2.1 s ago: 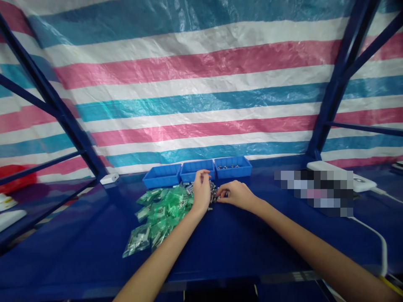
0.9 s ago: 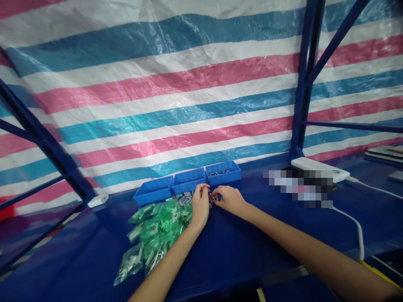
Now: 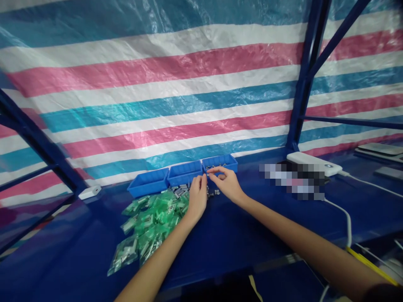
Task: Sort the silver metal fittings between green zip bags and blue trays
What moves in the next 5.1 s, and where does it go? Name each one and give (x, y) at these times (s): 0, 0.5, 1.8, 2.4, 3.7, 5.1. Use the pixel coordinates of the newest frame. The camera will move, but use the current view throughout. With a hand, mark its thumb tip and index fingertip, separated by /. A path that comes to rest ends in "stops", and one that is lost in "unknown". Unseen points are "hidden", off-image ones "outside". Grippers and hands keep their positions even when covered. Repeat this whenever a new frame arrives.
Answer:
small silver metal fitting: (207, 173) (205, 172) (204, 176) (215, 170) hidden hidden
small silver metal fitting: hidden hidden hidden hidden (213, 194) (202, 179)
right hand: (210, 175)/(207, 173) (209, 176)/(206, 172) (207, 177)/(205, 177) (217, 173)/(215, 171) (216, 194)/(215, 192) (209, 183)/(200, 176)

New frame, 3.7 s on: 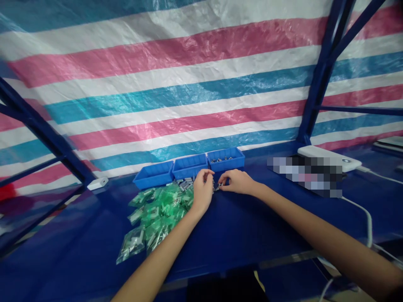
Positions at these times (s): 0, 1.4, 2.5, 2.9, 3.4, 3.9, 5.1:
small silver metal fitting: (219, 187) (208, 172) (210, 174) (210, 172) (212, 175) (211, 171) hidden
right hand: (222, 188)/(220, 185) (215, 177)/(205, 169) (213, 175)/(210, 174) (213, 174)/(211, 172) (212, 178)/(211, 177) (214, 171)/(213, 169) (220, 186)/(220, 183)

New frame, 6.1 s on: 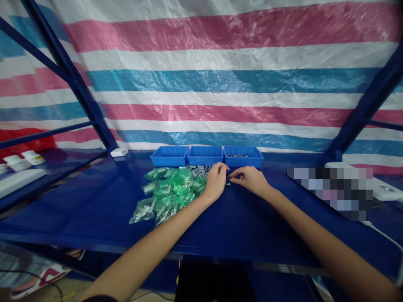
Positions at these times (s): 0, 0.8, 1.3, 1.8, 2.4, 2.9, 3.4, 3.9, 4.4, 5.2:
small silver metal fitting: (229, 178) (229, 162) (229, 162) (228, 166) (229, 162) (239, 162) hidden hidden hidden hidden
small silver metal fitting: hidden hidden hidden hidden hidden hidden hidden (223, 184) (226, 175) (230, 161)
left hand: (223, 166)/(229, 171) (227, 162)/(227, 173) (227, 162)/(228, 171) (227, 163)/(225, 173) (227, 162)/(228, 168) (256, 202)/(254, 202) (263, 228)/(255, 221) (256, 222)/(251, 214) (247, 197)/(246, 192) (227, 167)/(228, 179)
right hand: (231, 180)/(229, 179) (231, 164)/(228, 163) (230, 165)/(227, 162) (226, 169)/(224, 167) (229, 166)/(230, 165) (238, 162)/(239, 162) (227, 175)/(226, 168) (225, 185)/(226, 184) unknown

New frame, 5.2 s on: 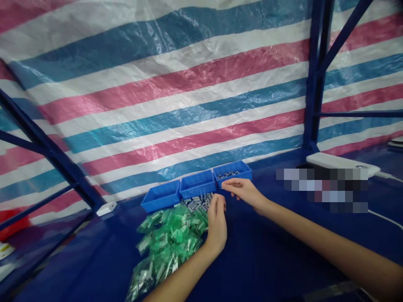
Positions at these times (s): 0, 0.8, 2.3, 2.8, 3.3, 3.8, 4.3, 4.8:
small silver metal fitting: (222, 186) (215, 193) (228, 181) (230, 181) hidden hidden hidden hidden
small silver metal fitting: hidden hidden hidden hidden hidden (226, 201) (222, 189) (219, 192)
left hand: (220, 196)/(225, 207) (213, 195)/(220, 204) (248, 220)/(250, 223) (235, 214)/(229, 199) (237, 215)/(237, 201) (228, 207)/(228, 195) (221, 198)/(223, 203) (219, 195)/(222, 201)
right hand: (223, 187)/(222, 186) (218, 195)/(215, 195) (228, 179)/(228, 181) (231, 181)/(230, 183) (232, 177)/(228, 171) (230, 204)/(226, 204) (223, 188)/(222, 191) (221, 194)/(218, 190)

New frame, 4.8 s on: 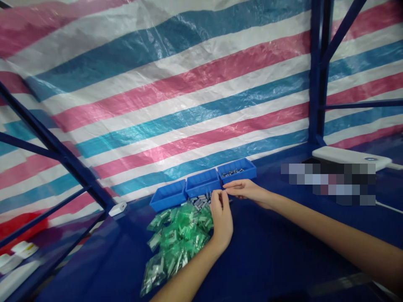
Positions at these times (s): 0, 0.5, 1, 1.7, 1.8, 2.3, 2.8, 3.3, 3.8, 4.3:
small silver metal fitting: (224, 190) (223, 189) (222, 191) (224, 189) (227, 183) (236, 179) (237, 174) hidden hidden hidden
left hand: (224, 192)/(228, 198) (222, 192)/(227, 198) (222, 193)/(224, 197) (224, 194)/(227, 194) (230, 198)/(232, 193) (234, 206)/(238, 202) (241, 207)/(239, 206) (240, 201)/(240, 202) (226, 195)/(226, 193) (226, 194)/(227, 194)
right hand: (226, 191)/(223, 188) (227, 192)/(222, 186) (226, 200)/(221, 191) (226, 189)/(224, 191) (229, 183)/(228, 186) (235, 178)/(235, 180) (238, 175)/(237, 176) (235, 173)/(232, 168) (223, 187)/(226, 200) (226, 189)/(229, 194)

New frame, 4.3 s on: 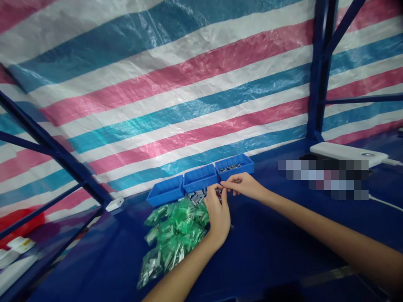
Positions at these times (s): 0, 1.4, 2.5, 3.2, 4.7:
small silver metal fitting: (220, 185) (225, 191) (217, 185) (217, 184) hidden
left hand: (222, 189)/(224, 190) (223, 192)/(223, 192) (218, 187)/(224, 196) (215, 189)/(225, 193) (226, 203)/(229, 199)
right hand: (222, 185)/(225, 190) (229, 196)/(224, 193) (221, 191)/(216, 187) (221, 186)/(218, 184) (231, 197)/(225, 196)

